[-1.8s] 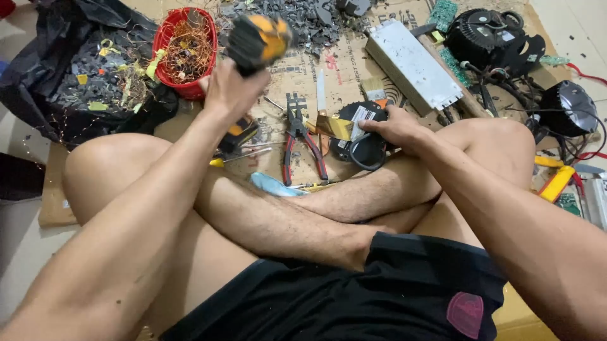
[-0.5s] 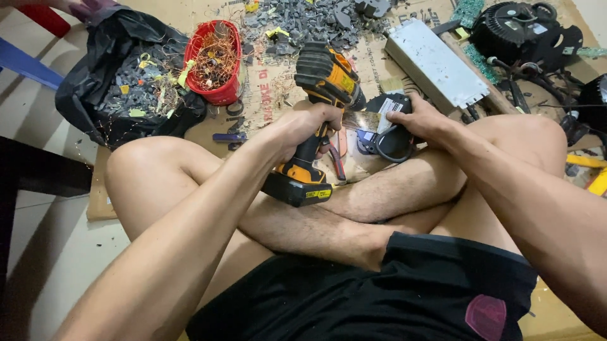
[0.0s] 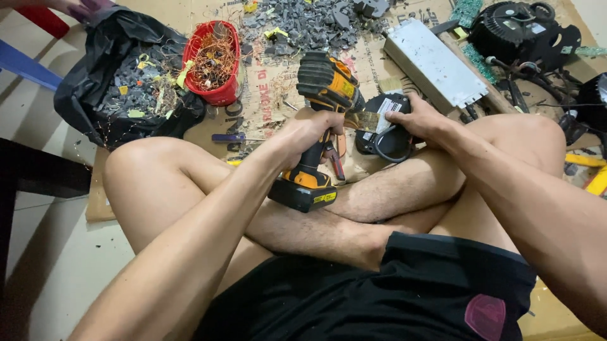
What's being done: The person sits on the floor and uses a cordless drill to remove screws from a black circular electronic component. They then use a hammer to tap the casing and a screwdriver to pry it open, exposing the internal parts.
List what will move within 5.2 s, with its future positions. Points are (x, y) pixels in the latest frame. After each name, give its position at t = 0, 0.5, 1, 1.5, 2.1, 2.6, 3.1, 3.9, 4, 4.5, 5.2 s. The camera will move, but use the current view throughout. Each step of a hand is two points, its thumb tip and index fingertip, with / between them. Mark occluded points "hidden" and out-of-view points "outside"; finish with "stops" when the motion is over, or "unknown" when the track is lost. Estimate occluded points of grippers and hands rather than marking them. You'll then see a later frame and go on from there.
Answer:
orange and black cordless drill: (320, 128) (315, 128) (312, 132) (313, 131) (314, 132) (330, 120) (327, 118) (325, 118) (325, 118) (305, 124) (299, 157)
left hand: (341, 128)/(334, 131) (337, 128)/(332, 132) (333, 128)/(331, 130) (335, 129)/(332, 132) (339, 130)/(332, 134) (355, 124)/(349, 126) (352, 119)/(346, 123) (351, 117)/(345, 121) (350, 117)/(344, 121) (329, 117)/(323, 118) (307, 141)/(315, 140)
right hand: (383, 116)/(395, 100) (386, 113)/(397, 100) (382, 118)/(395, 101) (384, 115)/(395, 101) (381, 116)/(394, 101) (386, 113)/(397, 101) (387, 114)/(398, 102) (386, 113)/(398, 100) (385, 114)/(398, 100) (385, 109)/(404, 87) (360, 102)/(361, 104)

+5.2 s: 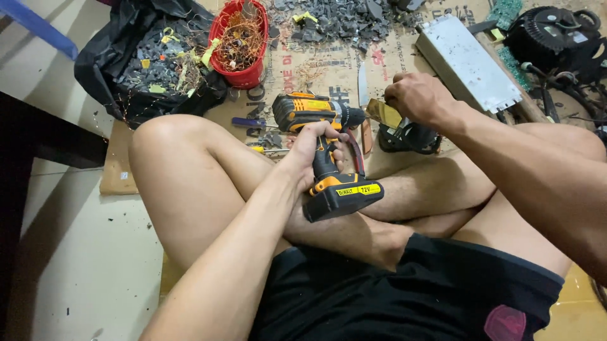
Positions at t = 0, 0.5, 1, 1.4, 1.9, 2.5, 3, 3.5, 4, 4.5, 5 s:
orange and black cordless drill: (324, 150) (324, 150) (325, 150) (325, 152) (325, 150) (363, 138) (387, 129) stops
left hand: (335, 133)/(343, 133) (333, 134)/(339, 135) (337, 134)/(341, 136) (337, 137)/(343, 139) (332, 133)/(338, 139) (391, 134)/(383, 141) (416, 126)/(407, 136) (415, 125)/(406, 134) (416, 125)/(405, 131) stops
right hand: (388, 98)/(388, 101) (390, 99)/(390, 102) (412, 80)/(409, 100) (362, 108)/(361, 109) outside/(322, 8) (414, 116)/(435, 110) (410, 119)/(425, 116) stops

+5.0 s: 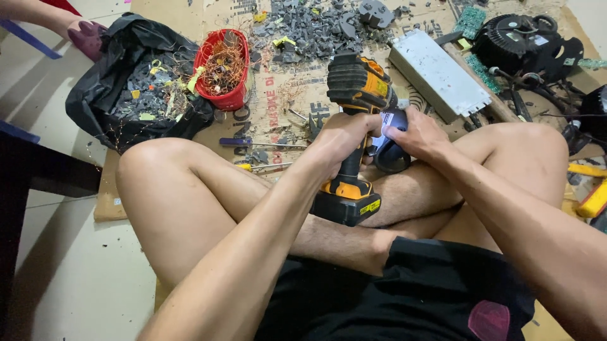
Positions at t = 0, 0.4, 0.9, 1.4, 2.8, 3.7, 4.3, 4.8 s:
orange and black cordless drill: (354, 134) (338, 134) (297, 159) (326, 153) (326, 148) (332, 148) (331, 148) (303, 169)
black circular component with white label: (393, 139) (387, 135) (381, 136) (389, 125) (391, 122) (395, 123) (394, 122) (389, 128)
left hand: (380, 129)/(375, 133) (363, 126)/(356, 134) (301, 138)/(308, 137) (348, 151)/(344, 153) (347, 146)/(344, 147) (356, 145)/(351, 145) (355, 146)/(348, 146) (312, 152)/(319, 151)
right hand: (386, 127)/(402, 122) (390, 128)/(407, 117) (390, 120)/(397, 111) (392, 109)/(410, 120) (396, 108)/(410, 121) (400, 109)/(414, 122) (400, 107)/(415, 120) (362, 128)/(371, 123)

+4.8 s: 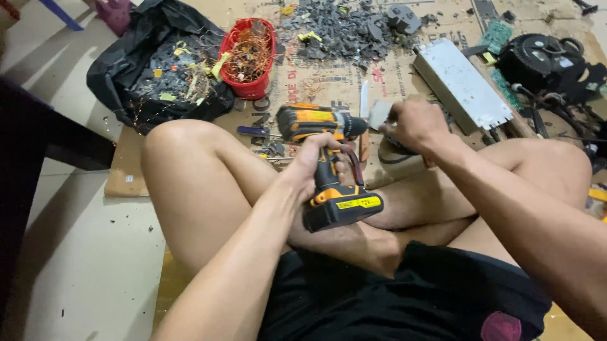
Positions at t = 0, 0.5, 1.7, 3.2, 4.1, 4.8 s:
orange and black cordless drill: (327, 161) (326, 158) (297, 149) (316, 148) (381, 157) (382, 155)
black circular component with white label: (417, 134) (417, 134) (417, 134) (417, 134) (428, 125) (431, 124)
left hand: (338, 145)/(344, 145) (334, 140)/(340, 141) (297, 125)/(304, 121) (327, 133)/(335, 133) (409, 160)/(401, 162) (412, 157)/(401, 155)
right hand: (384, 127)/(393, 123) (388, 134)/(396, 134) (340, 150)/(337, 144) (453, 105)/(465, 132) (427, 119)/(441, 132) (434, 120)/(449, 131)

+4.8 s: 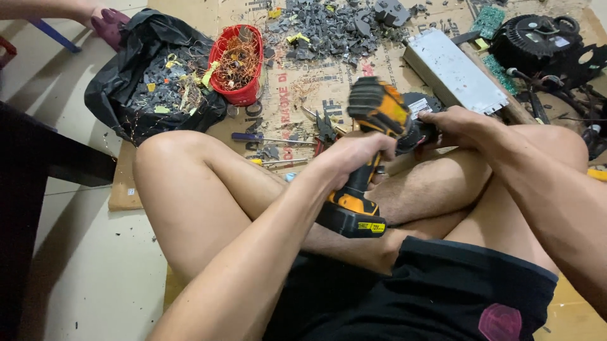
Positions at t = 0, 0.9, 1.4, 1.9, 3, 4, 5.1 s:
orange and black cordless drill: (366, 153) (379, 152) (379, 153) (382, 150) (370, 153) stops
black circular component with white label: (415, 119) (423, 122) (427, 124) (428, 122) (428, 111) stops
left hand: (394, 154)/(385, 153) (406, 153)/(399, 155) (409, 152)/(400, 155) (410, 150)/(401, 152) (397, 152)/(389, 154) stops

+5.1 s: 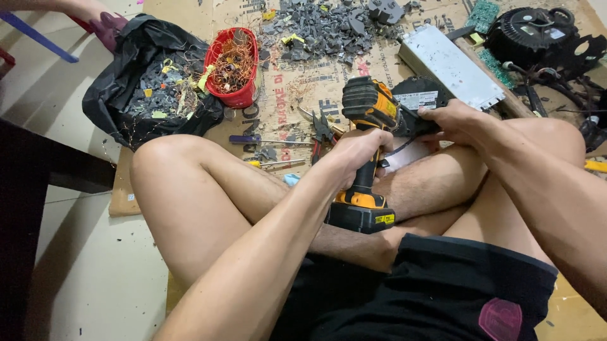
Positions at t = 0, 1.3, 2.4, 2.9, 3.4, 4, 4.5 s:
orange and black cordless drill: (366, 152) (324, 175) (328, 176) (326, 177) (289, 103) (259, 120) (259, 120)
black circular component with white label: (419, 106) (410, 103) (382, 114) (382, 114) (415, 106) (420, 105) (420, 105)
wooden-handled hammer: (497, 85) (497, 85) (497, 85) (497, 85) (497, 85) (497, 85) (487, 75)
left hand: (390, 148)/(384, 149) (335, 155)/(341, 155) (338, 157)/(345, 160) (334, 159)/(341, 162) (302, 105)/(294, 103) (257, 117)/(252, 106) (317, 148)/(309, 132)
right hand: (416, 107)/(436, 110) (407, 126)/(411, 120) (426, 101)/(430, 93) (247, 18)/(248, 28) (431, 103)/(453, 110) (462, 87)/(469, 100) (497, 88)/(501, 104)

